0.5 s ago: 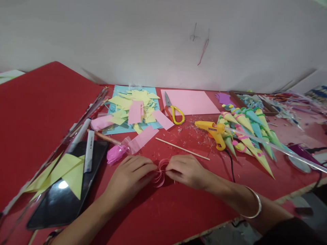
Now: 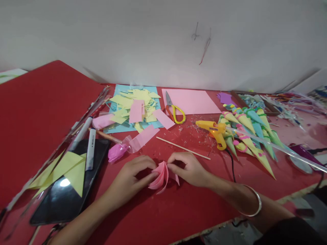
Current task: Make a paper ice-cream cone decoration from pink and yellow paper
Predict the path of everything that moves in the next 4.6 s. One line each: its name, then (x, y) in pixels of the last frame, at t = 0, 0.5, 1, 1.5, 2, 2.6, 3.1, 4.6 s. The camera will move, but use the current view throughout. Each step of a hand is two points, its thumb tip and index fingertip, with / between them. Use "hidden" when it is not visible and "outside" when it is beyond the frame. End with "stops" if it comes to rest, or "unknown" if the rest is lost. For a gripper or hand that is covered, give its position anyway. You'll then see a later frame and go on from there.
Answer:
pink paper swirl: (161, 176) (161, 176) (159, 177) (160, 176) (162, 171) (162, 170) (159, 176) (153, 183)
left hand: (158, 171)/(156, 178) (158, 171)/(158, 174) (159, 172)/(157, 177) (159, 172)/(158, 177) (156, 170)/(158, 173) (152, 169)/(157, 172) (163, 189)/(163, 154) (164, 190)/(161, 179)
right hand: (166, 165)/(169, 170) (167, 168)/(175, 177) (166, 170)/(171, 179) (165, 171)/(170, 179) (167, 171)/(164, 173) (167, 172)/(167, 174) (167, 176)/(169, 179) (163, 194)/(166, 172)

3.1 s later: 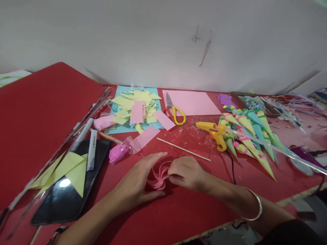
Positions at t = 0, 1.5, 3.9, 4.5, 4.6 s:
pink paper swirl: (160, 177) (154, 184) (143, 200) stops
yellow paper cone: (64, 167) (64, 167) hidden (133, 178) (138, 180)
left hand: (164, 190)/(164, 155) (165, 191)/(161, 180) unknown
right hand: (168, 177)/(169, 179) (163, 195)/(166, 173) (176, 200)/(178, 205) (143, 205)/(132, 181) (143, 212)/(135, 186)

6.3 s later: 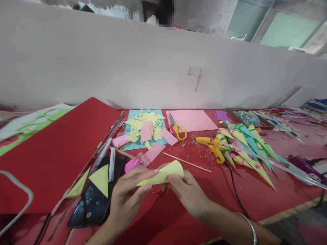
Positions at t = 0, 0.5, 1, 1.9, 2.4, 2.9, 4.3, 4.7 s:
yellow paper cone: (165, 175) (167, 179) (167, 185) (165, 185) hidden hidden (149, 174) (146, 168)
left hand: (153, 183)/(160, 171) (156, 188)/(165, 178) (152, 200)/(163, 190) (142, 189)/(154, 183) (169, 211)/(172, 218) (178, 221)/(193, 224) (156, 175)/(151, 182) (154, 176)/(148, 171)
right hand: (167, 175)/(161, 186) (174, 187)/(156, 177) (169, 182)/(152, 183) (163, 188)/(158, 188) (145, 235)/(151, 239) (153, 219)/(152, 229) (204, 174)/(205, 180) (215, 153)/(215, 150)

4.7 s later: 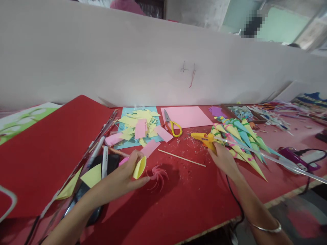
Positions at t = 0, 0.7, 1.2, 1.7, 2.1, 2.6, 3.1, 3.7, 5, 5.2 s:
yellow hot glue gun: (206, 140) (189, 135) (173, 152) (169, 155) (170, 156) (173, 154) stops
left hand: (148, 174)/(141, 169) (143, 162)/(139, 165) (145, 164)/(146, 163) (145, 165)/(146, 163) (140, 165)/(142, 164) (142, 168)/(141, 164) (144, 167)/(144, 160) (146, 168)/(147, 161) (148, 174)/(153, 166) (148, 172)/(152, 160)
right hand: (209, 149)/(210, 146) (185, 148)/(192, 147) (172, 163)/(178, 160) (174, 167)/(175, 162) (178, 166)/(177, 164) (183, 162)/(181, 162) (179, 163)/(177, 155) (182, 164)/(177, 156) (176, 163)/(178, 156) (177, 163)/(178, 158)

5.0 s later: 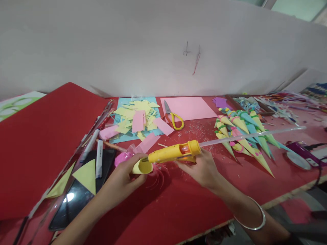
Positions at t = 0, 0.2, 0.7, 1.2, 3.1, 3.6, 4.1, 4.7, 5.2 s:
yellow paper cone: (142, 166) (142, 166) (142, 168) (139, 167) (131, 161) (124, 161) (115, 161) (123, 151) (126, 151)
yellow hot glue gun: (176, 152) (175, 153) (173, 154) (170, 159) (186, 138) (201, 127) (198, 132) stops
left hand: (146, 171)/(152, 162) (146, 169)/(150, 156) (147, 168)/(149, 151) (141, 167)/(147, 149) (137, 161)/(130, 137) unknown
right hand: (177, 159)/(179, 152) (177, 159)/(179, 153) (181, 162)/(177, 159) (181, 165)/(176, 159) (180, 152)/(186, 149) (203, 135)/(202, 132) (201, 139)/(201, 137) (200, 142)/(204, 135) (165, 175)/(158, 171)

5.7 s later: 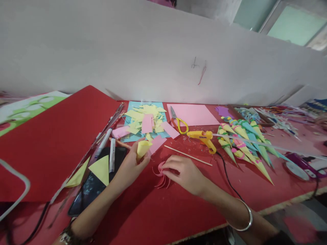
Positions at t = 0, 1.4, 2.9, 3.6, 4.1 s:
pink paper swirl: (163, 174) (171, 165) (169, 190) (161, 172) (161, 174)
yellow paper cone: (143, 149) (158, 168) (158, 168) hidden hidden
left hand: (150, 152)/(149, 142) (146, 173)/(159, 152) (180, 211)/(178, 205) (171, 174)/(165, 175) (168, 176)/(171, 174)
right hand: (163, 171)/(158, 172) (180, 156)/(179, 156) (178, 181)/(171, 183) (161, 189)/(156, 163) (164, 180)/(156, 177)

